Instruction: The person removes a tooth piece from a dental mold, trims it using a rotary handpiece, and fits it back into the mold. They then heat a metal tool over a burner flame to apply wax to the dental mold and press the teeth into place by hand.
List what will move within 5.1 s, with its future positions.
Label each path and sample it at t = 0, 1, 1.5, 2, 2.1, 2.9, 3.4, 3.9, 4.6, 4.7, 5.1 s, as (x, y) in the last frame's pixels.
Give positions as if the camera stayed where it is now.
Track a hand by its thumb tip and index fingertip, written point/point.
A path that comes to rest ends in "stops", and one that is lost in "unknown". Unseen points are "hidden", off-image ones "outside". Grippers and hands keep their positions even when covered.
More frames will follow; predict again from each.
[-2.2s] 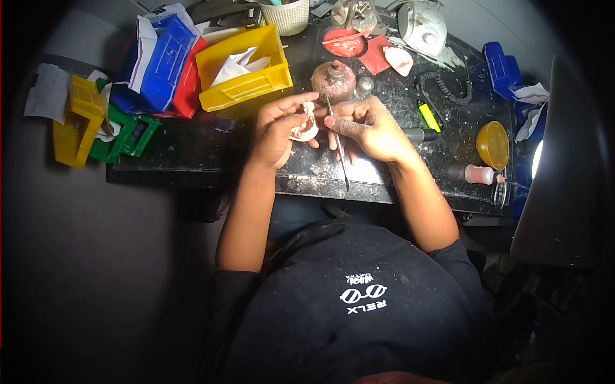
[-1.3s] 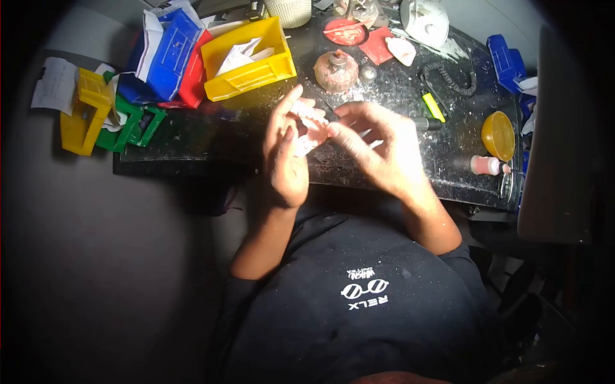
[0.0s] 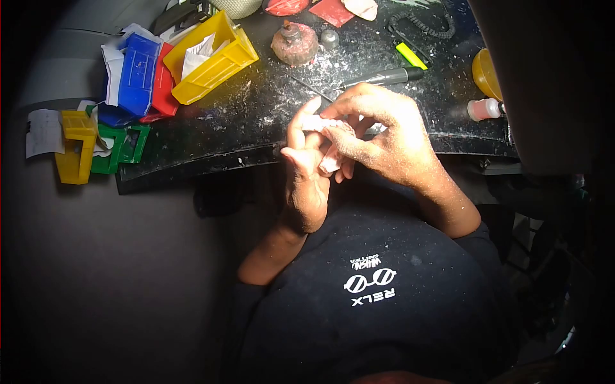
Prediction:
pink dental mold: (332, 137) (326, 143) (325, 143) (325, 143) (325, 143) (325, 139) (326, 133) (326, 131) (353, 155) (359, 159) (370, 167)
left hand: (272, 149)/(313, 95) (265, 149)/(310, 96) (266, 150)/(310, 96) (268, 149)/(315, 100) (270, 148)/(317, 100) (269, 143)/(314, 100) (277, 136)/(311, 98) (283, 135)/(307, 98) (364, 181)/(329, 113) (375, 188)/(337, 116) (383, 193)/(346, 122)
right hand: (335, 124)/(329, 114) (328, 129)/(325, 114) (327, 131)/(322, 116) (327, 128)/(319, 116) (324, 131)/(321, 117) (327, 133)/(327, 116) (331, 130)/(333, 102) (335, 122)/(338, 104) (368, 147)/(370, 133) (373, 154)/(373, 138) (386, 167)/(385, 147)

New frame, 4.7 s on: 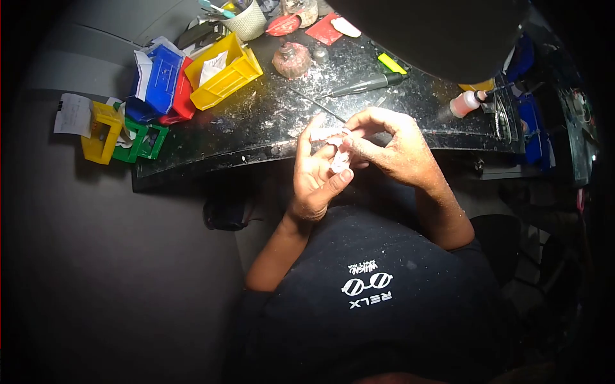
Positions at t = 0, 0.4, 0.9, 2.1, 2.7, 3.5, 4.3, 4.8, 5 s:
pink dental mold: (337, 145) (346, 150) (338, 146) (325, 140) (317, 128) (322, 128) (291, 149) (283, 147) (282, 146)
left hand: (350, 166)/(319, 111) (360, 173)/(325, 115) (358, 173)/(318, 117) (320, 159)/(305, 111) (309, 153)/(313, 113) (315, 157)/(317, 112) (305, 130)/(274, 146) (300, 126)/(270, 150) (302, 126)/(265, 143)
right hand: (349, 140)/(350, 128) (360, 148)/(359, 132) (349, 138)/(344, 124) (337, 126)/(328, 116) (337, 127)/(329, 110) (344, 125)/(336, 108) (315, 123)/(304, 111) (309, 120)/(299, 107) (307, 119)/(298, 107)

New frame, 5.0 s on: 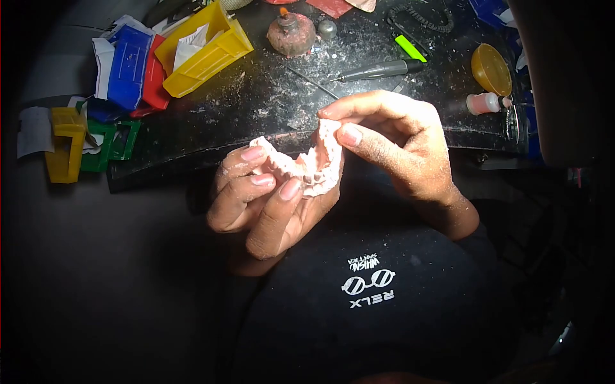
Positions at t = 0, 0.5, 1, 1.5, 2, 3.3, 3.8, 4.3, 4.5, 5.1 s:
pink dental mold: (307, 171) (300, 163) (311, 119) (338, 149) (339, 151) (333, 158) (277, 112) (269, 104) stops
small white tooth piece: hidden hidden hidden (328, 135) (330, 138) (330, 141) (338, 132) (349, 139) (345, 138) (312, 135)
gray rotary handpiece: (383, 70) (383, 70) (383, 70) (383, 70) (383, 70) (383, 70) (383, 70) (383, 70) (383, 70) (364, 72)
left hand: (329, 137)/(294, 179) (331, 135)/(269, 164) (259, 132)/(322, 96) (283, 116)/(366, 125) (287, 121)/(363, 130) (281, 129)/(349, 134) (254, 98)/(275, 98) (323, 126)/(309, 101) (344, 141)/(335, 124) (314, 134)/(304, 123)
right hand: (343, 134)/(325, 111) (339, 132)/(324, 110) (355, 131)/(351, 102) (339, 145)/(336, 119) (337, 143)/(336, 123) (343, 145)/(338, 131) (342, 135)/(338, 123) (354, 136)/(343, 127) (351, 134)/(342, 127) (363, 76)/(364, 60)

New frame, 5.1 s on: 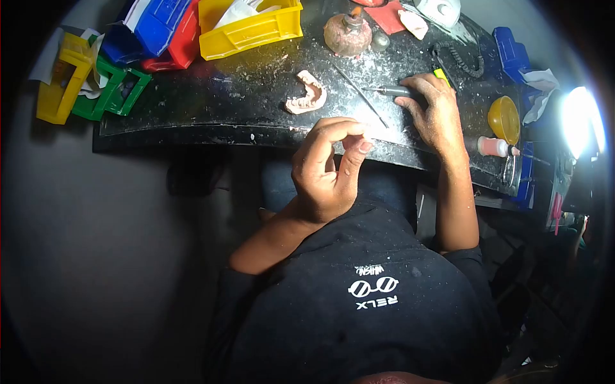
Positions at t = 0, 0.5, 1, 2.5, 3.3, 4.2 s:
small white tooth piece: (366, 138) (383, 130) (392, 137) (379, 133) (376, 132) (367, 125)
gray rotary handpiece: (402, 92) (418, 133) (412, 140) (405, 138) (404, 138) (398, 133)
left hand: (367, 138)/(362, 125) (381, 135)/(375, 117) (380, 140)/(383, 123) (372, 134)/(371, 118) (369, 133)/(369, 117) (361, 125)/(361, 111)
right hand: (402, 96)/(408, 81) (388, 161)/(405, 131) (371, 163)/(398, 143) (363, 157)/(397, 140) (364, 157)/(397, 140) (359, 153)/(392, 136)

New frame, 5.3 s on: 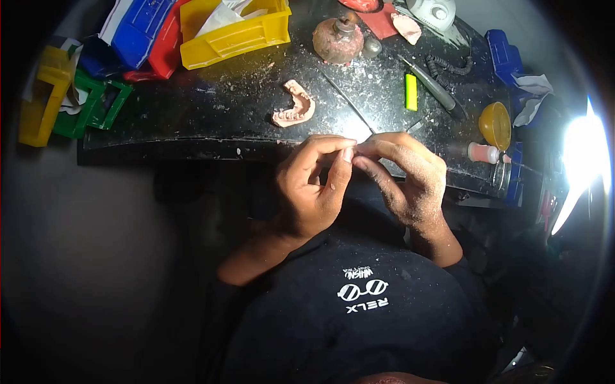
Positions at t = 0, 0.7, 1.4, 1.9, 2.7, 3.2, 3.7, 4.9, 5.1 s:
small white tooth piece: (354, 150) (363, 158) (366, 166) (362, 193) (364, 184) (361, 183) (357, 180) hidden hidden
gray rotary handpiece: (433, 87) (433, 87) (433, 87) (427, 76) (407, 177) (400, 176) (414, 161) (465, 101) (471, 94)
left hand: (345, 149)/(349, 139) (357, 159)/(357, 153) (364, 168)/(358, 151) (359, 192)/(345, 176) (361, 178)/(354, 170) (353, 177)/(355, 170) (353, 177)/(346, 166) (355, 154)/(352, 144) (318, 142)/(312, 120)
right hand: (359, 160)/(365, 146) (369, 164)/(378, 158) (376, 158)/(384, 145) (419, 71)/(427, 62) (373, 207)/(412, 174) (367, 200)/(403, 173) (383, 185)/(415, 161) (374, 173)/(386, 168) (381, 141)/(388, 136)

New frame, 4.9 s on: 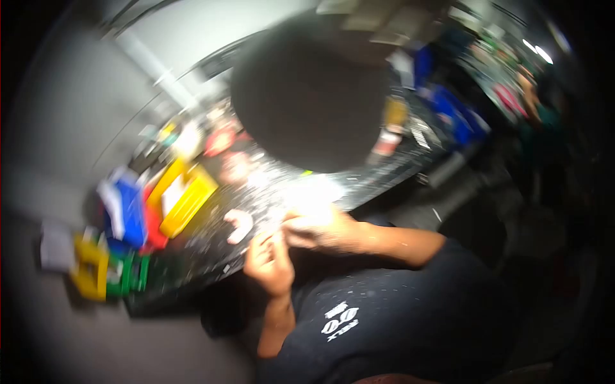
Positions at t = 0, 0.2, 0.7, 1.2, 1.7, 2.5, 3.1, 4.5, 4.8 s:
pink dental mold: (241, 226) (241, 226) (245, 222) (260, 233) (261, 235) (258, 239) (260, 247) (268, 251) (269, 252)
small white tooth piece: hidden hidden (274, 204) (248, 217) (250, 224) hidden hidden hidden hidden
left hand: (276, 232)/(271, 228) (247, 241)/(236, 232) (252, 225)/(227, 203) (269, 229)/(240, 207) (268, 225)/(236, 211) (264, 250)/(229, 208) (257, 263)/(243, 212) (249, 242)/(254, 215) (250, 244)/(254, 215)
right hand: (286, 236)/(293, 228) (276, 216)/(276, 211) (276, 206)/(277, 197) (257, 220)/(255, 211) (259, 225)/(254, 213) (259, 242)/(247, 214) (261, 252)/(252, 225) (270, 259)/(260, 228) (271, 260)/(260, 231)

